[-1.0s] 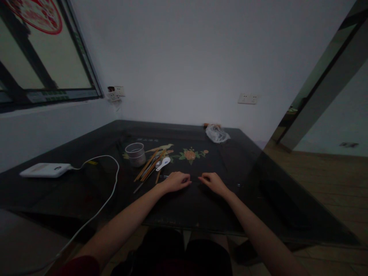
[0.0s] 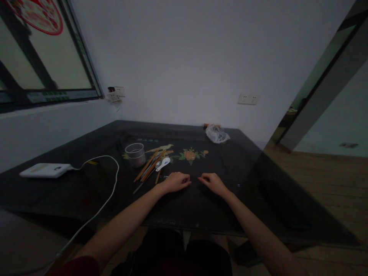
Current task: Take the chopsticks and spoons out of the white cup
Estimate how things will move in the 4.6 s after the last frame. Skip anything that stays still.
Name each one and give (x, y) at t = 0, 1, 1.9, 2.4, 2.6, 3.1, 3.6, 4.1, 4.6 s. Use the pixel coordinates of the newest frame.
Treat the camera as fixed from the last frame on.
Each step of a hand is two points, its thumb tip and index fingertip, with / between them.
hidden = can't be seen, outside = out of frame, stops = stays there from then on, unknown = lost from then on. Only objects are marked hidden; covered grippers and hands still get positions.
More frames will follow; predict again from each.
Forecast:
left hand: (190, 183)/(187, 184) (190, 183)/(187, 184) (190, 182)/(188, 184) (159, 156)/(159, 158) (154, 158)/(153, 161) (150, 162)/(148, 164) (152, 165)/(148, 166) stops
right hand: (199, 178)/(203, 184) (199, 178)/(203, 184) (197, 179)/(202, 186) (190, 181)/(189, 182) (179, 175)/(177, 172) (165, 171)/(159, 163) (155, 174)/(156, 162) stops

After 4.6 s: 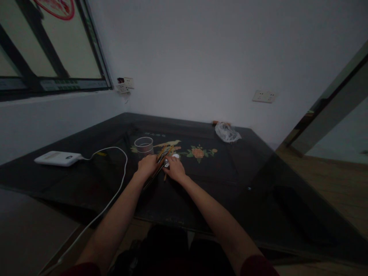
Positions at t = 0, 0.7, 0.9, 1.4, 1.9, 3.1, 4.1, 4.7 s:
bunch of chopsticks and spoons: (160, 163) (171, 166) (177, 166) (195, 172) (209, 176) stops
left hand: (161, 161)/(157, 161) (168, 166)/(167, 163) (174, 167)/(173, 165) (189, 173)/(189, 171) (203, 177)/(203, 175) (202, 180)/(204, 176) (205, 182)/(207, 176) (203, 179)/(205, 176)
right hand: (164, 169)/(165, 157) (174, 170)/(172, 161) (180, 172)/(178, 162) (197, 177)/(193, 168) (211, 182)/(206, 171) (211, 184)/(207, 172) (214, 183)/(210, 172) (213, 181)/(212, 168)

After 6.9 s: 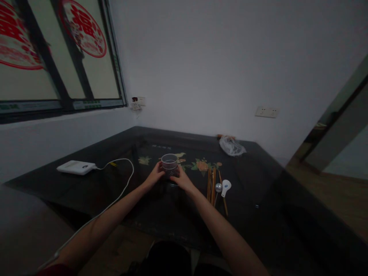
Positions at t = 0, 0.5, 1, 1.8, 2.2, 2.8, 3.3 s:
translucent white cup: (170, 166) (196, 170) (200, 173) stops
right hand: (170, 178)/(174, 163) (199, 179)/(199, 169) (208, 182)/(204, 173) (206, 182)/(205, 173) stops

